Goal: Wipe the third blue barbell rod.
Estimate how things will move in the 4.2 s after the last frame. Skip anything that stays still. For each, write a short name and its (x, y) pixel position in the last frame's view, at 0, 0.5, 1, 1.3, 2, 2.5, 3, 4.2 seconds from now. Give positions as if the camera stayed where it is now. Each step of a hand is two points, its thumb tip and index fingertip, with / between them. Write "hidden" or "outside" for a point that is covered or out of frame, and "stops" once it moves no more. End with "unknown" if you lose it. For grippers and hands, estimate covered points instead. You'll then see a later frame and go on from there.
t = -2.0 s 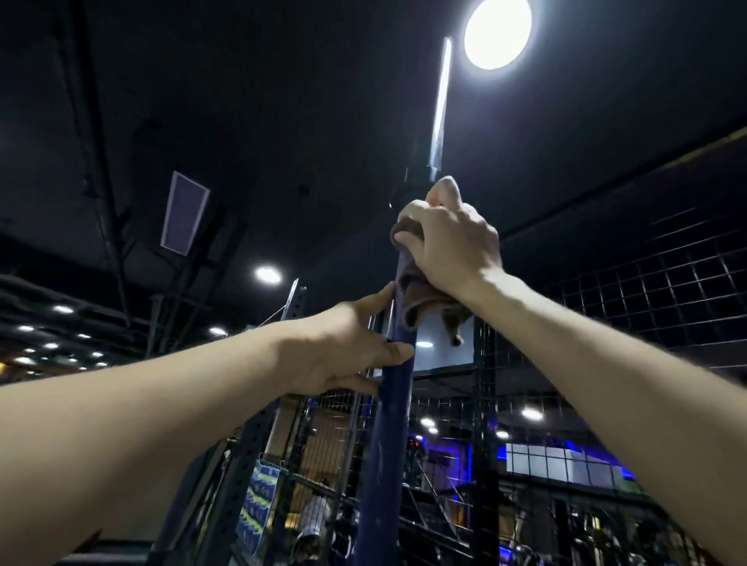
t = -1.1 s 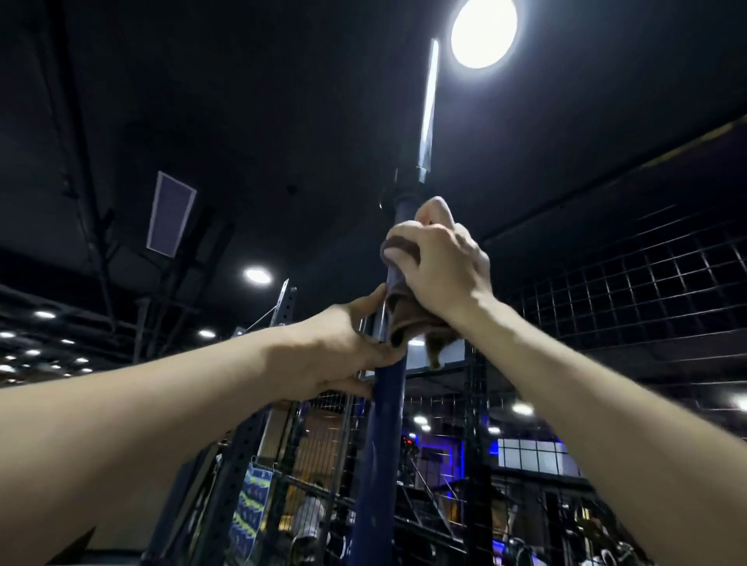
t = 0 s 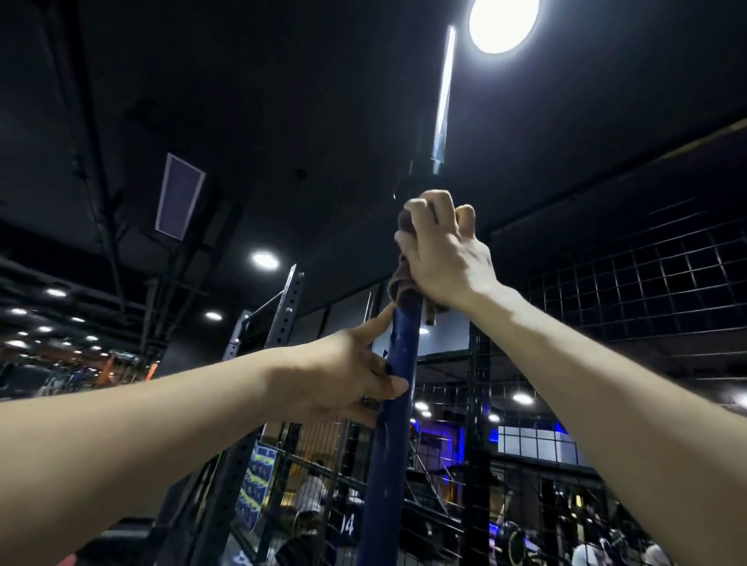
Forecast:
brown cloth: (413, 274) (410, 284) (410, 299) (411, 252) (410, 260) (410, 260) (410, 257) (418, 335)
left hand: (409, 385)/(405, 305) (408, 386)/(404, 312) (409, 387)/(407, 313) (404, 388)/(404, 308) (407, 411)/(401, 326) (408, 410)/(401, 327) (407, 405)/(398, 322) (414, 254)/(413, 273)
right hand: (400, 230)/(405, 215) (400, 239)/(409, 225) (399, 245)/(400, 240) (405, 209)/(403, 206) (401, 217)/(407, 208) (404, 220)/(404, 213) (406, 216)/(402, 213) (494, 290)/(489, 276)

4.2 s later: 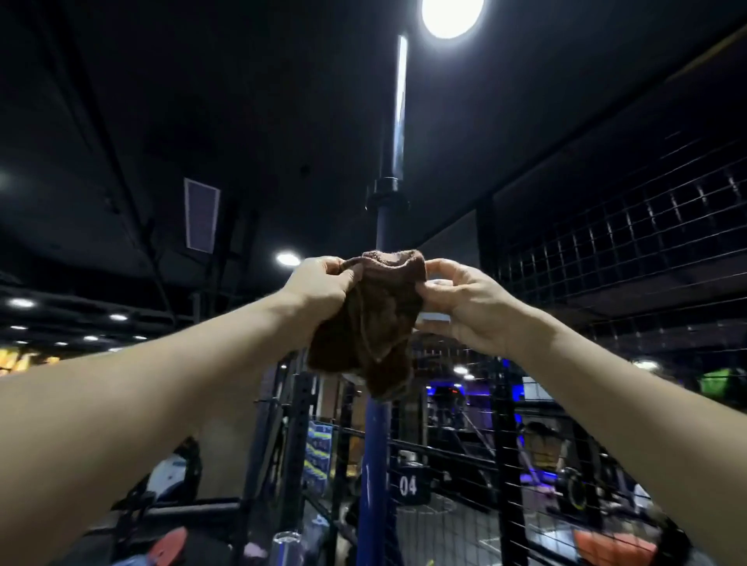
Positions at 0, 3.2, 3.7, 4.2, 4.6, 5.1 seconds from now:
brown cloth: (371, 317) (383, 308) (387, 330) (391, 352) (392, 326) (390, 354)
left hand: (362, 266)/(367, 277) (406, 294)/(372, 272) unknown
right hand: (414, 282)/(408, 274) (397, 350)/(391, 327) (407, 398)/(394, 370) (406, 458)/(376, 414) (404, 486)/(372, 445) (388, 453)/(378, 441)

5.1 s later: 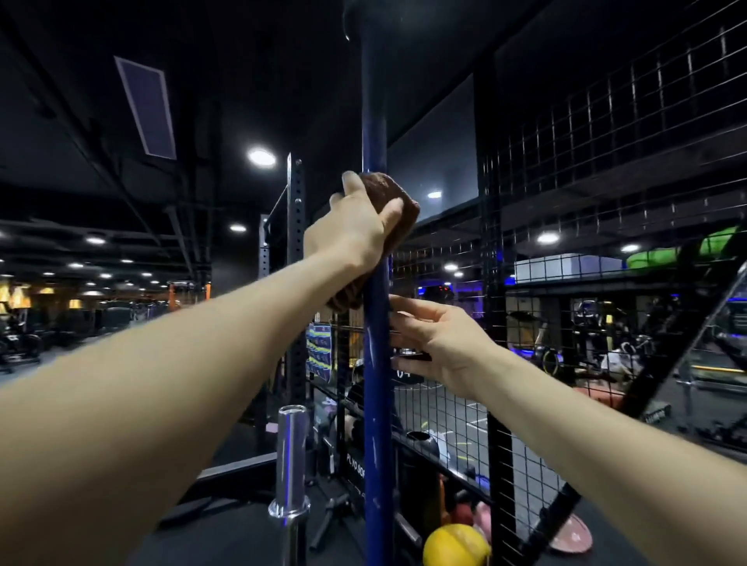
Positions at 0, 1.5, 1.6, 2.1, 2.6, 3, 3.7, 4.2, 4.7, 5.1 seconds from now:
brown cloth: (383, 212) (393, 323) (389, 355) (394, 354) (383, 306) (386, 317) (389, 325) (395, 405) (400, 452) (393, 389)
left hand: (397, 194)/(352, 186) (409, 319)/(364, 288) (406, 356)/(358, 320) (410, 351)/(363, 321) (401, 301)/(353, 279) (409, 312)/(362, 293) (408, 315)/(358, 298) (415, 393)/(364, 363) (418, 450)/(365, 413) (409, 387)/(361, 355)
right hand: (387, 316)/(375, 305) (392, 229)/(386, 237) (382, 238)/(379, 243) (383, 244)/(381, 249) (376, 240)/(374, 251) (379, 252)/(377, 262) (386, 255)/(386, 282) (389, 276)/(390, 302) (393, 319)/(390, 331) (387, 324)/(384, 339)

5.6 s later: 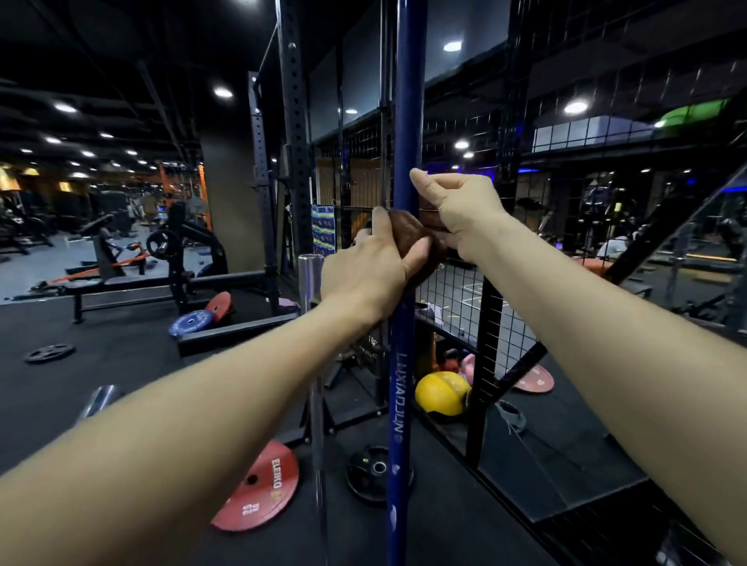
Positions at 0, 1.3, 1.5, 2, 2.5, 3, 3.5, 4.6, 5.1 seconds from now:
brown cloth: (409, 242) (403, 320) (405, 370) (399, 343) (399, 438) (400, 475) (396, 447) (397, 451) (408, 424)
left hand: (426, 235)/(379, 210) (425, 315)/(377, 294) (422, 367)/(377, 343) (418, 341)/(375, 313) (421, 430)/(378, 400) (420, 475)/(377, 436) (419, 442)/(376, 412) (414, 448)/(387, 427) (426, 438)/(387, 401)
right hand: (410, 168)/(411, 180) (403, 280)/(407, 270) (407, 284)/(409, 277) (402, 315)/(403, 313) (409, 333)/(407, 335) (408, 345)/(408, 344) (402, 354)/(401, 354) (398, 384)/(397, 379) (399, 395)/(400, 400)

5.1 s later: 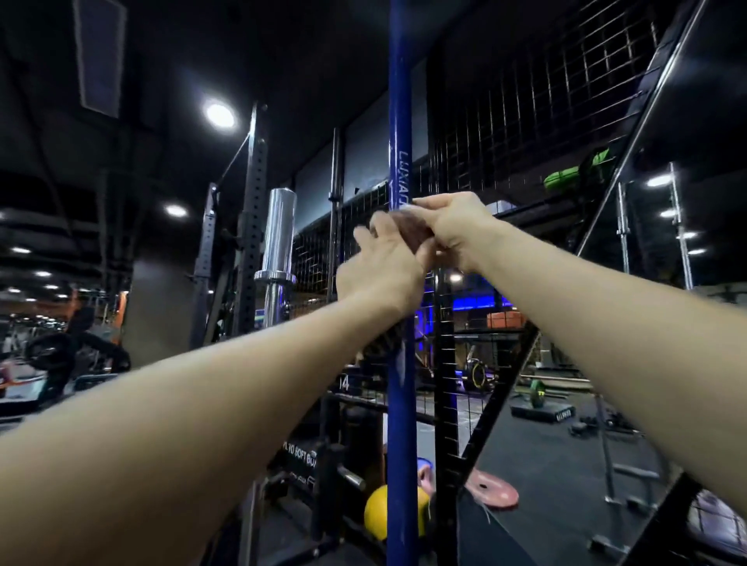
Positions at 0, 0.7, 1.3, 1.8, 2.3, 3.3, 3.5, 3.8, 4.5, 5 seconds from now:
brown cloth: (406, 243) (397, 269) (398, 299) (397, 339) (401, 404) (406, 375) (400, 463) (404, 381) (406, 451) (404, 488)
left hand: (431, 238)/(380, 227) (429, 250)/(382, 234) (423, 287)/(381, 266) (422, 328)/(377, 298) (427, 403)/(380, 373) (430, 372)/(382, 340) (429, 472)/(378, 433) (427, 377)/(381, 350) (428, 451)/(386, 424) (429, 493)/(381, 455)
right hand: (395, 208)/(398, 207) (397, 229)/(403, 243) (437, 293)/(413, 314) (441, 352)/(413, 368) (437, 392)/(419, 409) (419, 443)/(414, 438) (419, 466)/(412, 460) (419, 472)/(408, 463) (427, 523)/(407, 507) outside/(408, 551)

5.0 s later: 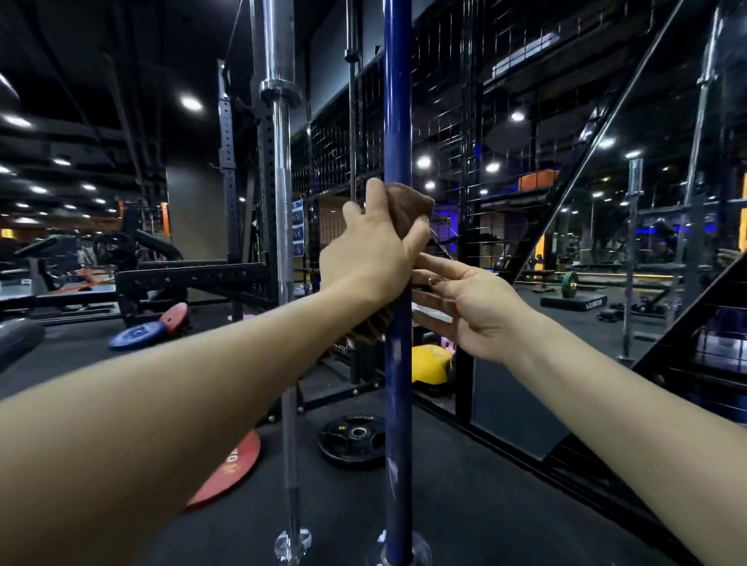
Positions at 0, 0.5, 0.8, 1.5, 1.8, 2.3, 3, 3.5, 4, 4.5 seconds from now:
brown cloth: (402, 219) (398, 194) (393, 303) (397, 270) (391, 216) (393, 274) (394, 356) (394, 330) (400, 308) (398, 382)
left hand: (423, 216)/(382, 197) (422, 182)/(376, 173) (416, 290)/(381, 284) (419, 257)/(381, 250) (412, 200)/(380, 204) (412, 258)/(382, 256) (414, 353)/(382, 334) (408, 322)/(378, 312) (415, 305)/(380, 293) (414, 380)/(384, 366)
right hand: (427, 284)/(403, 258) (426, 307)/(399, 268) (417, 288)/(401, 274) (412, 282)/(402, 280) (415, 286)/(400, 279) (420, 293)/(402, 286) (419, 309)/(398, 302) (409, 311)/(395, 306) (414, 317)/(401, 317) (412, 336)/(396, 333)

